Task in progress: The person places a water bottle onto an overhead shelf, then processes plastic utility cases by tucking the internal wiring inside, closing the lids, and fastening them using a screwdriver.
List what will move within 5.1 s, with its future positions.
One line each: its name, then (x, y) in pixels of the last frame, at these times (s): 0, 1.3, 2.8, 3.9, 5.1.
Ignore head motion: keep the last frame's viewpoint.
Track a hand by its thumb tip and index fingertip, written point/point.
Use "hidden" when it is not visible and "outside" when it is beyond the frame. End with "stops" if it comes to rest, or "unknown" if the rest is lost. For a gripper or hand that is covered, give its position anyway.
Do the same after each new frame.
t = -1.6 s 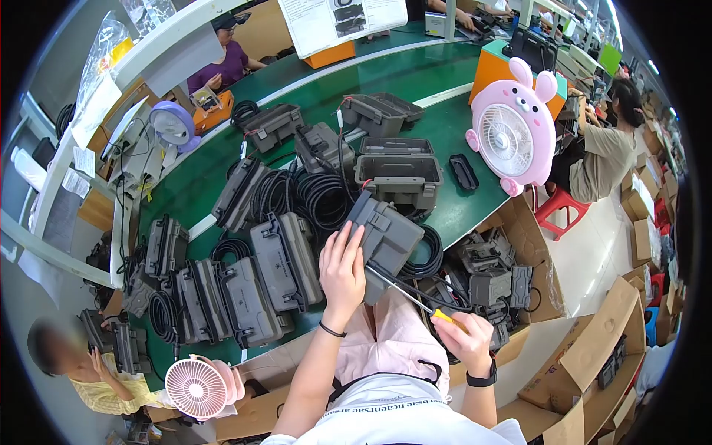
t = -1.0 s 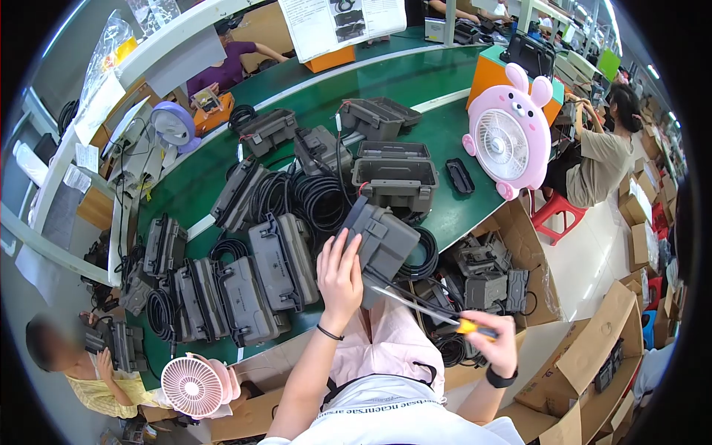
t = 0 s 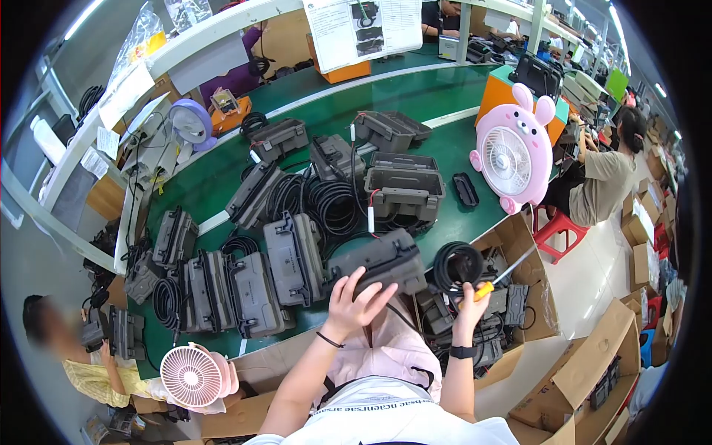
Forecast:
yellow-handled screwdriver: (489, 285) (442, 264) (444, 270) (419, 267) (394, 260)
gray utility case with coiled cable: (376, 267) (393, 286) (105, 342) (148, 336) (148, 336)
gray utility case with coiled cable: (279, 138) (279, 138) (279, 138) (279, 138) (261, 150)
left hand: (381, 294)/(396, 288) (387, 320)/(377, 281) (132, 366)/(97, 368) (183, 352)/(156, 334) (253, 142)/(243, 143)
right hand: (466, 283)/(478, 283) (433, 277)/(440, 263) (426, 269)/(427, 274) (409, 266)/(409, 270) (386, 262)/(393, 263)

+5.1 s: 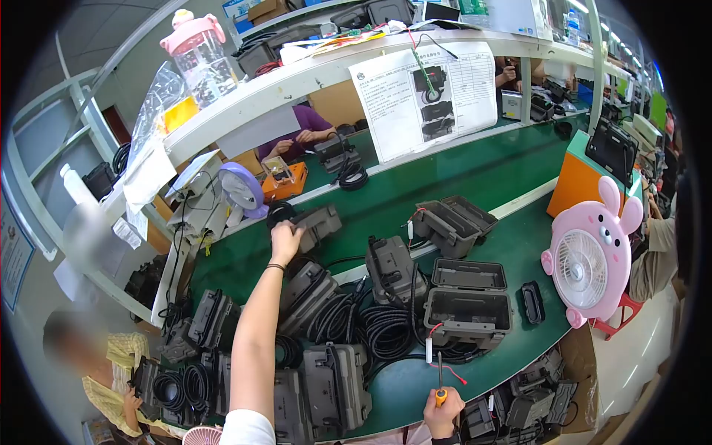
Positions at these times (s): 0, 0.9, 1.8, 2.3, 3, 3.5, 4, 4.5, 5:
yellow-handled screwdriver: (441, 389) (439, 403) (495, 415) (489, 415) outside (503, 438) (492, 440) (489, 438) (483, 412)
gray utility case with coiled cable: (315, 227) (152, 319) (420, 414) (419, 415) (415, 432) (426, 423) (411, 422) (410, 422) (408, 430)
left hand: (302, 230)/(292, 230) (152, 335)/(182, 321) outside outside outside outside outside/(394, 442) outside outside
right hand: (432, 390)/(440, 392) (423, 408)/(423, 407) (477, 422)/(479, 414) (464, 428)/(476, 424) outside (466, 442)/(487, 441) (454, 444)/(473, 444) (451, 444)/(469, 444) (455, 421)/(471, 422)

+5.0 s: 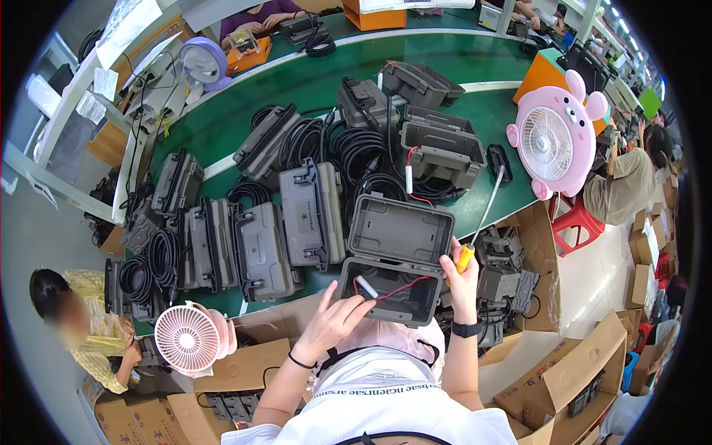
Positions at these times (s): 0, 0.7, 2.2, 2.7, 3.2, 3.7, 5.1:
yellow-handled screwdriver: (468, 249) (496, 260) (481, 250) (479, 249) (479, 247) (479, 248) (473, 251)
left hand: (355, 315)/(370, 300) (363, 304)/(361, 290) (376, 289)/(361, 280) (377, 289)/(369, 279) (377, 286)/(366, 267) (374, 283)/(365, 268) (368, 288)/(353, 251)
right hand: (441, 258)/(457, 262) (454, 267)/(478, 271) (447, 256)/(464, 264) (449, 251)/(466, 263) (448, 251)/(464, 262) (449, 249)/(464, 263) (449, 258)/(460, 264)

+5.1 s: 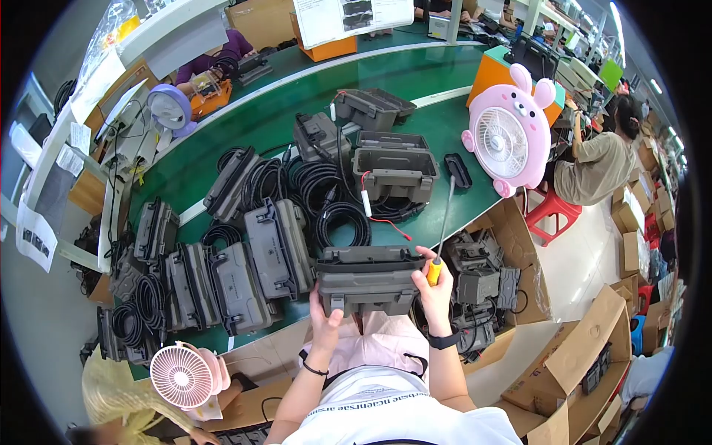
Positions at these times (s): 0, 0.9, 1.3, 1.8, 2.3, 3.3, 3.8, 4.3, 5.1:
yellow-handled screwdriver: (436, 260) (439, 279) (434, 274) (437, 271) (423, 261) (418, 258) (421, 254) (425, 294) (414, 310)
gray utility case with coiled cable: (370, 279) (368, 275) (367, 274) (368, 275) (369, 275) (367, 269) (366, 261) (364, 245) (368, 245)
right hand: (413, 271)/(425, 275) (407, 288)/(418, 279) (407, 284)/(415, 279) (405, 285)/(418, 278) (405, 291)/(418, 251) (401, 277)/(412, 246) (407, 266)/(416, 247) (427, 301)/(424, 283) (415, 316)/(416, 300)

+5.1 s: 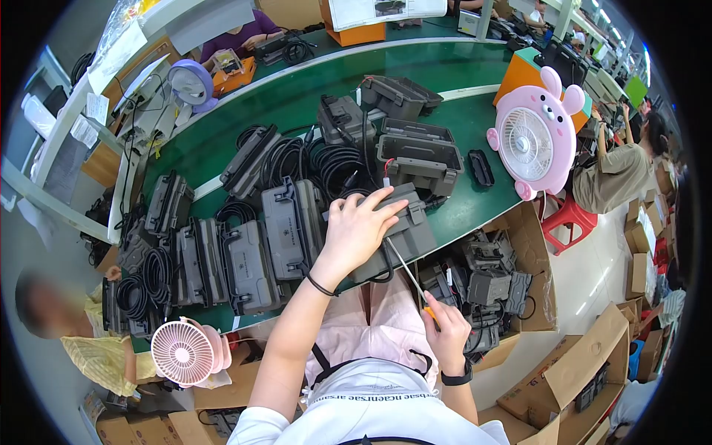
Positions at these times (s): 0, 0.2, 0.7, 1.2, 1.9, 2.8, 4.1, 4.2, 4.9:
yellow-handled screwdriver: (426, 305) (429, 306) (428, 307) (422, 310) (417, 314) (403, 324) (448, 275) (449, 279) (482, 293)
gray utility case with coiled cable: (387, 234) (387, 233) (387, 234) (386, 233) (387, 233) (387, 232) (396, 283) (394, 279) (426, 274)
left hand: (393, 219)/(401, 203) (393, 220)/(402, 203) (393, 221)/(402, 204) (392, 221)/(398, 201) (395, 222)/(395, 203) (393, 222)/(393, 202) (387, 228)/(384, 210) (363, 208)/(358, 194) (379, 230)/(369, 183)
right hand: (427, 311)/(429, 295) (427, 313)/(430, 296) (426, 315)/(430, 297) (417, 319)/(423, 300) (419, 323)/(414, 309) (407, 324)/(391, 313) (414, 314)/(441, 269) (417, 308)/(445, 271) (446, 309)/(483, 280)

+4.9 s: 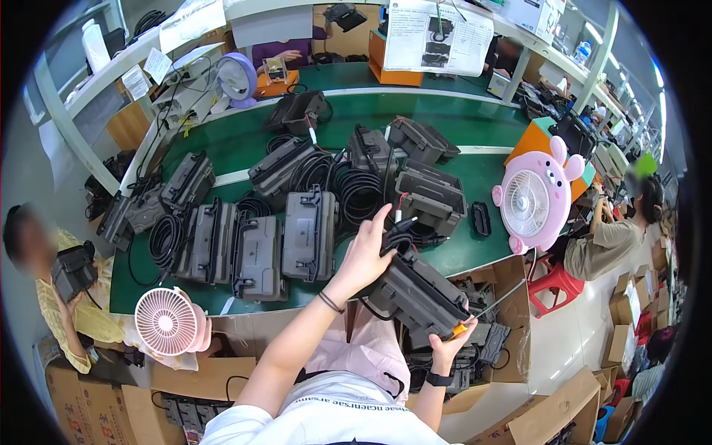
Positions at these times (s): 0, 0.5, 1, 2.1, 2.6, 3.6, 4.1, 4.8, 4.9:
yellow-handled screwdriver: (464, 325) (447, 303) (447, 310) (428, 304) (429, 296) (392, 271) (385, 268) stops
gray utility case with coiled cable: (418, 296) (417, 288) (419, 292) (114, 246) (140, 259) (126, 267) stops
gray utility case with coiled cable: (297, 112) (297, 112) (297, 112) (297, 112) (297, 112) (297, 112) (274, 113) (253, 91) (242, 88)
left hand: (386, 249)/(387, 206) (399, 305)/(426, 286) (400, 293)/(437, 290) (118, 268)/(97, 229) (140, 271)/(129, 234) (246, 141)/(242, 128) (289, 129)/(276, 111) (237, 87)/(245, 94) (223, 90)/(237, 95)
right hand: (429, 334)/(466, 315) (410, 317)/(446, 298) (412, 322)/(446, 309) (435, 289)/(435, 290) (426, 287)/(429, 289) (387, 264)/(389, 261) (379, 263)/(383, 262) stops

